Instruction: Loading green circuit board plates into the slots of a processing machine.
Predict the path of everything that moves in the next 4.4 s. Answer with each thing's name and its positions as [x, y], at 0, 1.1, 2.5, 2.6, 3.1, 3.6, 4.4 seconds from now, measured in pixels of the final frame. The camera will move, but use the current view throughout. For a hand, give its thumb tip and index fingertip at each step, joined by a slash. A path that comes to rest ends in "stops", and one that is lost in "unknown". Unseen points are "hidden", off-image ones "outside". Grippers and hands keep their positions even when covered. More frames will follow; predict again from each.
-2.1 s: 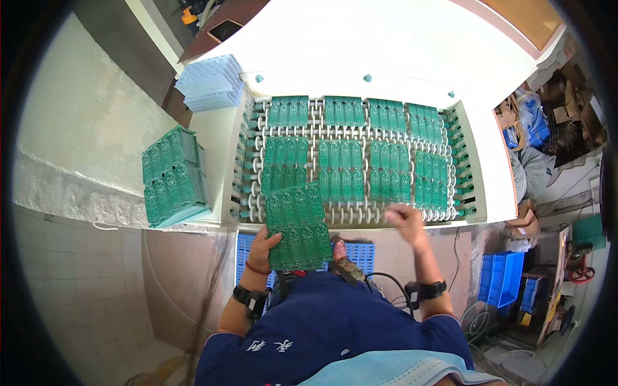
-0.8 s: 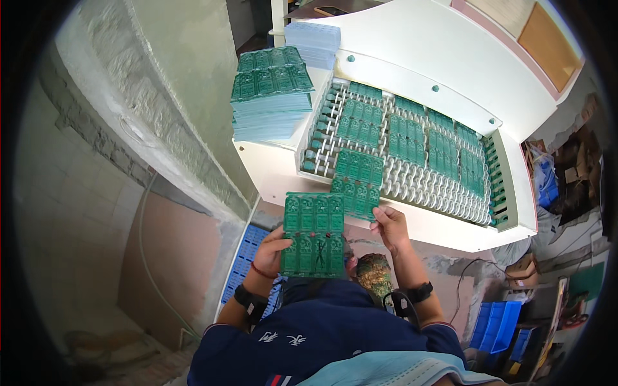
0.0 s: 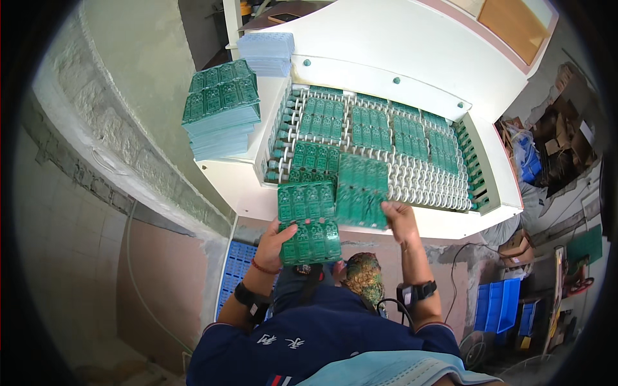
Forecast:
stack of green circuit boards: [308, 223] [319, 227] [344, 217] [345, 216] [338, 206] [338, 201] [314, 180]
green circuit board: [362, 191] [372, 140] stops
green circuit board: hidden [413, 175] [414, 149] stops
left hand: [296, 230]/[302, 217] [297, 236]/[309, 222] [318, 227]/[329, 217] [319, 225]/[330, 215] [312, 228]/[330, 225] [317, 228]/[327, 222] [289, 203]/[298, 201]
right hand: [385, 205]/[382, 215] [410, 204]/[418, 190] [380, 236]/[375, 234] [363, 245]/[359, 245] [363, 230]/[358, 233] [364, 232]/[363, 231] [389, 218]/[385, 223]

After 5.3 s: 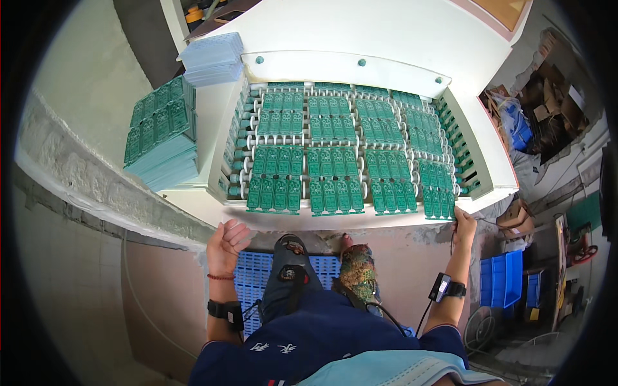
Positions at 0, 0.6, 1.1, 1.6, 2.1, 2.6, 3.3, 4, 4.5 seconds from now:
green circuit board: [436, 189] hidden hidden [408, 112] stops
stack of green circuit boards: hidden hidden [176, 111] [282, 145] [321, 218] [311, 224] [310, 221] [260, 235] [260, 245]
green circuit board: hidden hidden hidden hidden hidden hidden hidden [326, 202] [273, 195]
left hand: [220, 227]/[235, 224] [144, 187]/[127, 177] [179, 174]/[149, 160] [249, 237]/[232, 192] [290, 231]/[311, 222] [280, 237]/[301, 230] [282, 231]/[298, 224] [241, 254]/[247, 238] [239, 263]/[247, 249]
right hand: [458, 211]/[455, 214] [359, 156]/[359, 153] [195, 99]/[216, 106] [325, 152]/[322, 156] [344, 236]/[339, 236] [332, 241]/[330, 242] [339, 238]/[333, 241] [367, 224]/[364, 230] [320, 212]/[321, 220]

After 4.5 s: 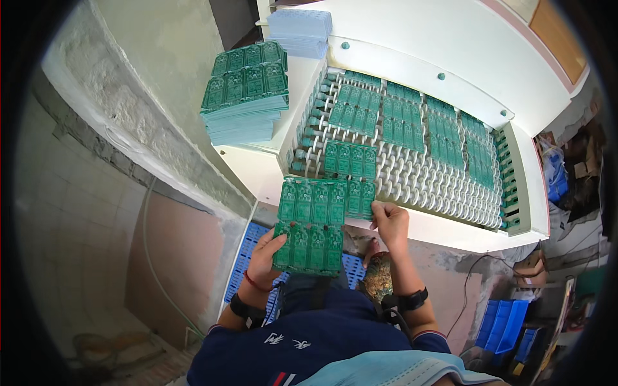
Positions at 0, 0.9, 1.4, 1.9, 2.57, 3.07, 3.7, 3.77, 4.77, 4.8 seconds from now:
stack of green circuit boards: [311, 226] [312, 224] [314, 220] [325, 214] [358, 202] [366, 198] [340, 206] [335, 208] [325, 219] [325, 219]
green circuit board: [349, 178] [366, 120] stops
green circuit board: hidden [382, 174] [409, 171] [414, 126] stops
green circuit board: hidden hidden hidden hidden [456, 173] [458, 151] stops
green circuit board: hidden hidden hidden hidden hidden [425, 190] [496, 185] [494, 186] [493, 157] [493, 157]
left hand: [285, 239]/[296, 227] [286, 238]/[297, 223] [288, 236]/[299, 221] [302, 230]/[311, 217] [329, 206]/[346, 200] [353, 211]/[361, 200] [305, 208]/[327, 205] [302, 210]/[322, 206] [297, 232]/[307, 220] [298, 232]/[308, 220]
right hand: [375, 207]/[373, 216] [410, 202]/[406, 209] [391, 194]/[406, 183] [370, 195]/[377, 186] [469, 198]/[472, 200] [434, 219]/[430, 224] [507, 212]/[503, 215] [502, 219]/[497, 221] [366, 211]/[361, 213] [367, 209]/[361, 212]

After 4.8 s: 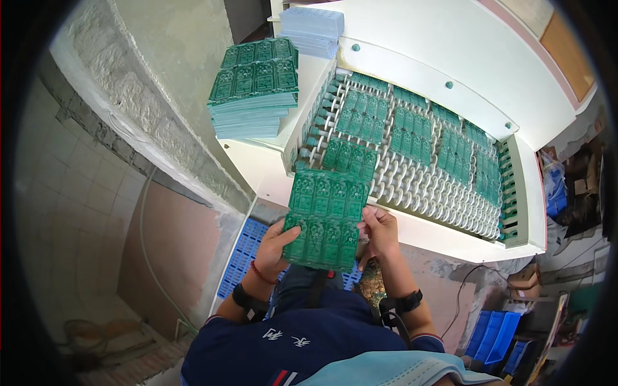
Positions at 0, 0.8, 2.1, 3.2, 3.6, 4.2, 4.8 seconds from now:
stack of green circuit boards: [325, 219] [326, 208] [358, 214] [351, 215] [355, 212] [360, 205] [344, 186]
green circuit board: [328, 220] [412, 187] [416, 165] [421, 141] stops
green circuit board: hidden hidden hidden hidden hidden [379, 212] [405, 203]
left hand: [297, 231]/[309, 219] [289, 209]/[309, 202] [324, 226]/[334, 216] [309, 215]/[329, 210] [332, 219]/[344, 215] [333, 207]/[344, 203] [311, 199]/[322, 196]
right hand: [368, 212]/[362, 214] [434, 210]/[430, 217] [402, 207]/[417, 200] [458, 227]/[460, 226] [385, 249]/[381, 253] [402, 246]/[397, 252] [432, 243]/[427, 246]

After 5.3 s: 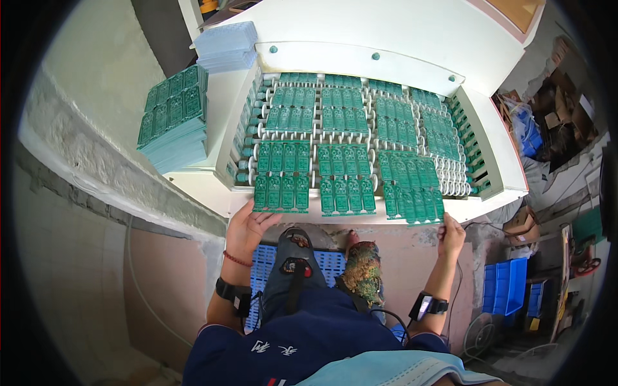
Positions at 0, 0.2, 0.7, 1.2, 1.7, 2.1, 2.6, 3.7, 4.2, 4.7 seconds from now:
stack of green circuit boards: [282, 176] [272, 161] stops
green circuit board: [402, 184] [389, 174] stops
green circuit board: [421, 190] [445, 191] [454, 182] [447, 170] [444, 165] [439, 160] [429, 149] stops
stack of green circuit boards: hidden hidden hidden hidden [162, 108] [171, 111] [328, 193] [320, 223] [310, 221] [305, 219]
left hand: [252, 204]/[265, 199] [239, 208]/[249, 208] [174, 193]/[150, 185] [183, 154]/[143, 147] [186, 155]/[147, 146] [198, 164]/[159, 145] [271, 232]/[296, 203] [299, 240]/[316, 228] [291, 239]/[302, 225] [295, 240]/[302, 225]
right hand: [448, 216]/[444, 218] [467, 220]/[464, 224] [478, 215]/[471, 215] [491, 191]/[486, 190] [218, 85]/[238, 96] [220, 90]/[237, 96] [374, 209]/[364, 204] [348, 242]/[342, 243] [350, 243]/[348, 244] [346, 240]/[343, 243]

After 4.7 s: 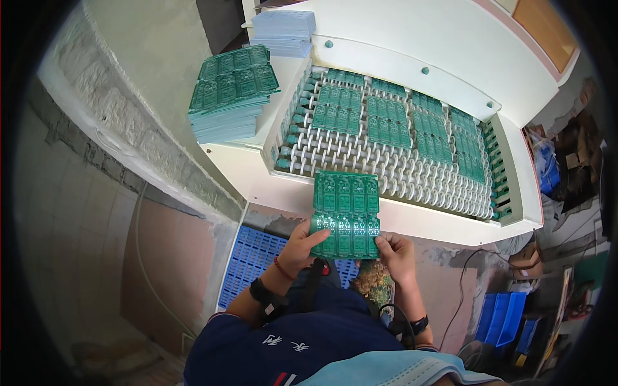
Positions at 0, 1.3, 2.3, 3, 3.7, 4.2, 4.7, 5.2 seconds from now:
stack of green circuit boards: [346, 215] [309, 208] [331, 197] [353, 203] [342, 216] [306, 227] [297, 237] [309, 230]
green circuit board: hidden hidden [424, 166] [433, 145] stops
green circuit board: hidden hidden hidden [422, 177] [466, 159] stops
green circuit board: hidden hidden hidden hidden hidden [397, 207] [331, 180] [326, 165]
left hand: [327, 235]/[336, 221] [289, 227]/[301, 215] [310, 219]/[318, 201] [327, 218]/[338, 205] [322, 235]/[334, 230] [284, 240]/[300, 238] [265, 245]/[284, 244] [281, 241]/[295, 236]
right hand: [377, 243]/[373, 245] [360, 222]/[357, 228] [449, 194]/[444, 199] [441, 211]/[436, 213] [382, 243]/[377, 243] [418, 239]/[414, 244] [356, 207]/[353, 213] [405, 211]/[399, 213]

